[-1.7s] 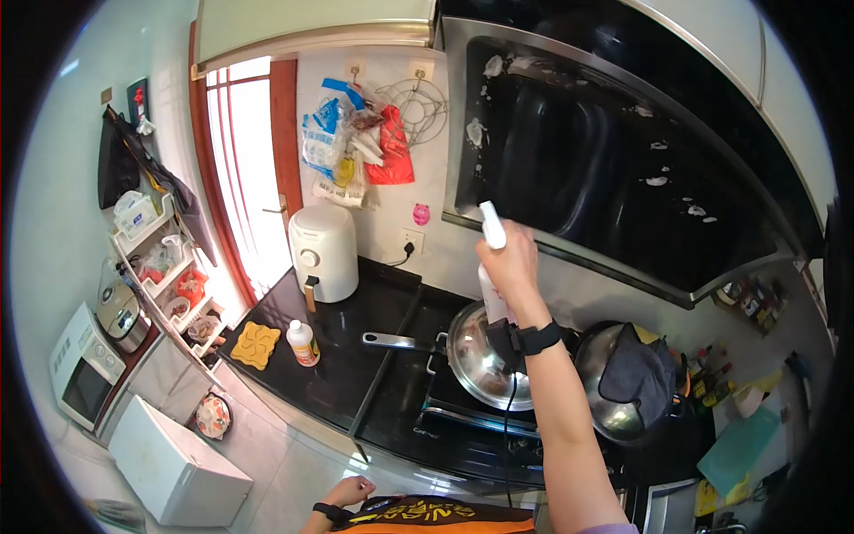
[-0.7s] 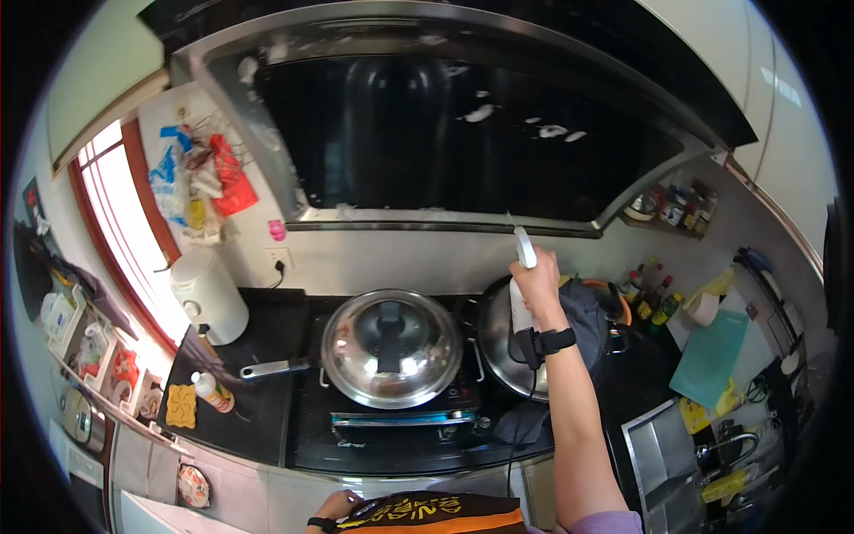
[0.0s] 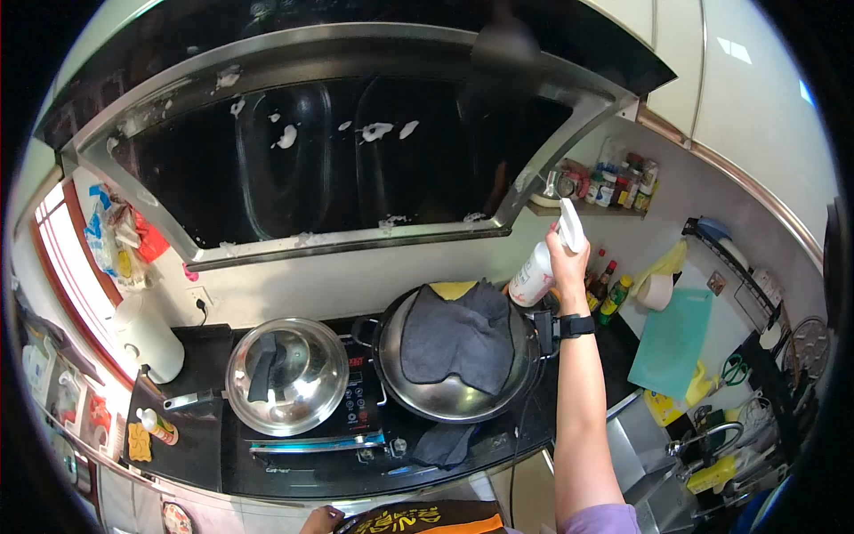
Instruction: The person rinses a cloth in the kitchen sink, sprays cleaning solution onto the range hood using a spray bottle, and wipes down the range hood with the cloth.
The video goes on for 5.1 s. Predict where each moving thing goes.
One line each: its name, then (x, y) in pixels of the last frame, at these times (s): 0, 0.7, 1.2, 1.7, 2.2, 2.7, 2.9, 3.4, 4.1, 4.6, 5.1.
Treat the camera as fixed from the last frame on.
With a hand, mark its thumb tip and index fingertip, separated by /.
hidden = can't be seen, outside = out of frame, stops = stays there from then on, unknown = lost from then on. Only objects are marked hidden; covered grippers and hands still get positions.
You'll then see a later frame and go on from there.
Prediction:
white spray bottle: (539, 267) (504, 235) (449, 190) (558, 367) (556, 400) (565, 390) stops
blue cloth with dark gray backing: (443, 445) (443, 445) (443, 445) (443, 445) (443, 445) (462, 439) (470, 443) (477, 395) (571, 88) hidden hidden

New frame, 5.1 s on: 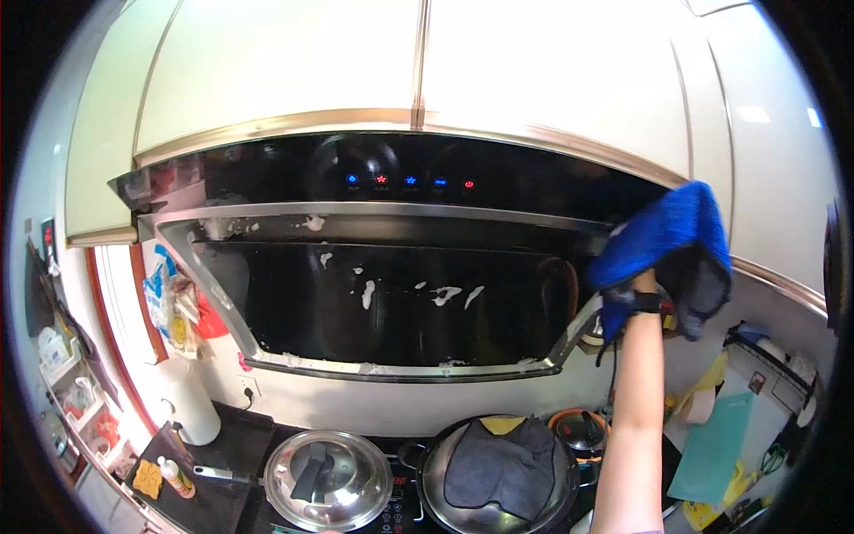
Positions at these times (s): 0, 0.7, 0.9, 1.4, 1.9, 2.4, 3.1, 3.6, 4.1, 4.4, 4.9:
blue cloth with dark gray backing: hidden (670, 273) (670, 280) (655, 281) (446, 391) (240, 216) (191, 423) (151, 411) (146, 424) (152, 428) (167, 427)

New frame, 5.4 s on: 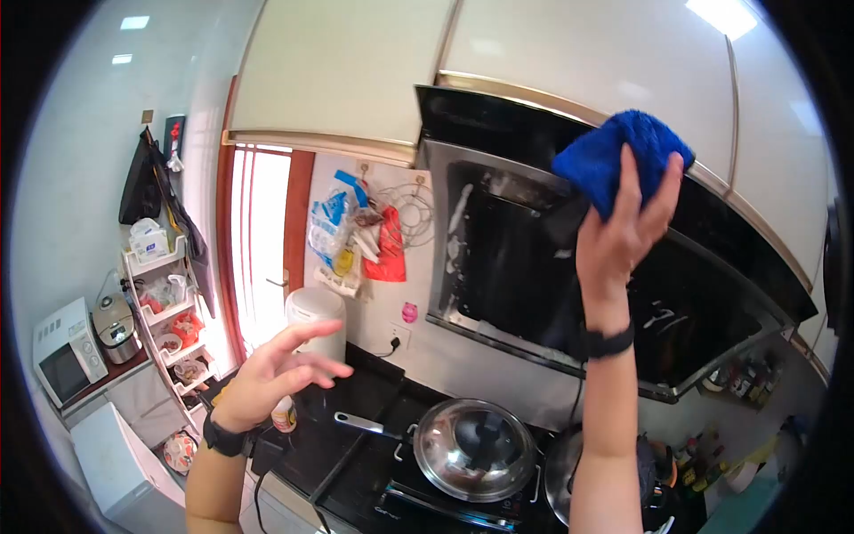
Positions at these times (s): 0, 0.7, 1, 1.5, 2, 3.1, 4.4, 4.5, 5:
blue cloth with dark gray backing: (618, 163) (460, 195) (448, 214) (440, 210) (441, 282) (471, 202) (539, 235) (524, 224) (680, 287)
left hand: (316, 376)/(332, 324) (284, 382)/(299, 363) (246, 395)/(257, 377) (227, 394)/(237, 389) (223, 412)/(230, 406) (228, 417)/(236, 410) (280, 428)/(289, 421) (265, 427)/(275, 420) (263, 425)/(273, 420)
right hand: (603, 195)/(630, 149) (447, 205)/(442, 186) (432, 239)/(436, 212) (424, 223)/(448, 199) (424, 292)/(441, 273) (455, 227)/(452, 214) (545, 214)/(550, 205) (524, 203)/(534, 193) (684, 287)/(691, 263)

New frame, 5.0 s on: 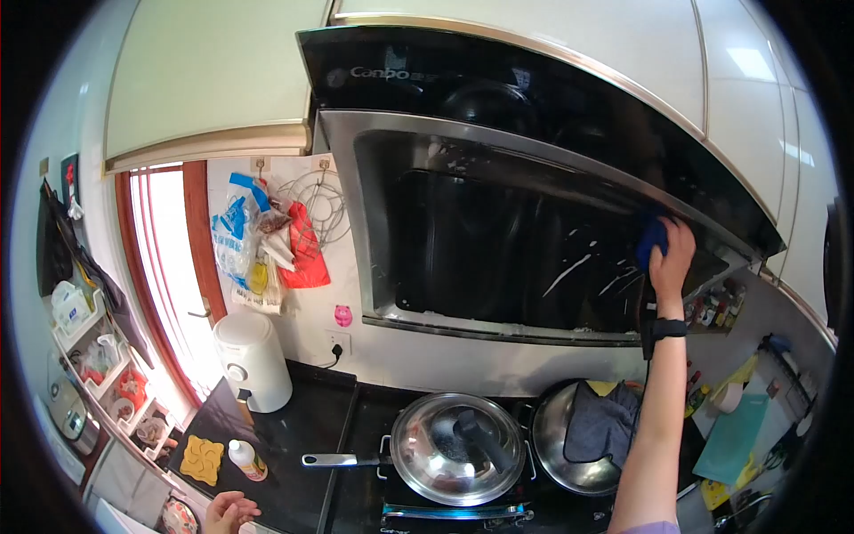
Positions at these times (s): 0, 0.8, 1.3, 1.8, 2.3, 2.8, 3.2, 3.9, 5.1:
blue cloth with dark gray backing: (653, 243) (384, 195) (357, 184) (576, 188) (405, 147) (663, 221) (720, 251) (711, 257) (678, 257)
left hand: (236, 505)/(243, 494) (210, 504)/(216, 494) (205, 500)/(211, 490) (220, 492)/(227, 484) (229, 488)/(236, 479) (252, 496)/(258, 487) (359, 514)/(360, 501) (292, 532)/(295, 519) (288, 494)/(293, 485)
right hand: (656, 242)/(662, 216) (388, 172)/(396, 151) (365, 187)/(361, 162) (587, 204)/(567, 187) (414, 178)/(396, 168) (663, 235)/(649, 217) (717, 263)/(711, 247) (711, 245)/(715, 249) (660, 247)/(688, 224)

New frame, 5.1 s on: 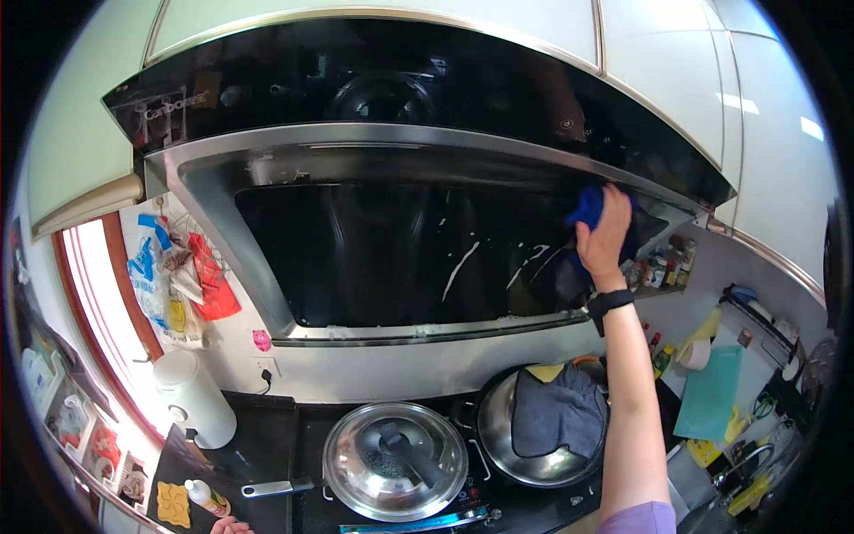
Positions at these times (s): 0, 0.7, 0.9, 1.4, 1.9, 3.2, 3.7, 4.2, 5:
blue cloth with dark gray backing: (594, 224) (387, 291) (422, 225) (378, 314) (325, 328) (529, 281) hidden hidden (487, 329)
left hand: (227, 526)/(234, 517) outside outside outside outside (322, 530)/(321, 520) unknown
right hand: (569, 216)/(602, 183) (382, 303)/(377, 284) (356, 244)/(355, 228) (365, 327)/(358, 322) (324, 338)/(317, 328) (475, 281)/(495, 268) unknown

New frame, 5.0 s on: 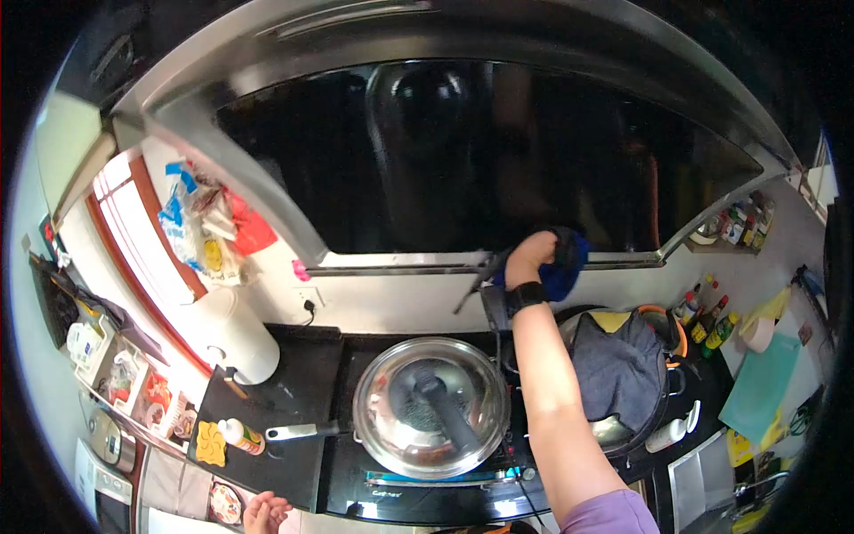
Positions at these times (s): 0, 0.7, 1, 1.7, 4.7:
blue cloth with dark gray backing: (550, 263) (332, 274) (305, 274) (186, 152) (765, 179)
left hand: (264, 503)/(271, 493) (221, 523)/(228, 515) (224, 522)/(231, 515) (223, 508)/(230, 502) (407, 485)/(402, 472)
right hand: (556, 235)/(553, 232) (349, 246)/(343, 241) (328, 238)/(320, 230) (189, 171)/(179, 157) (754, 181)/(761, 169)

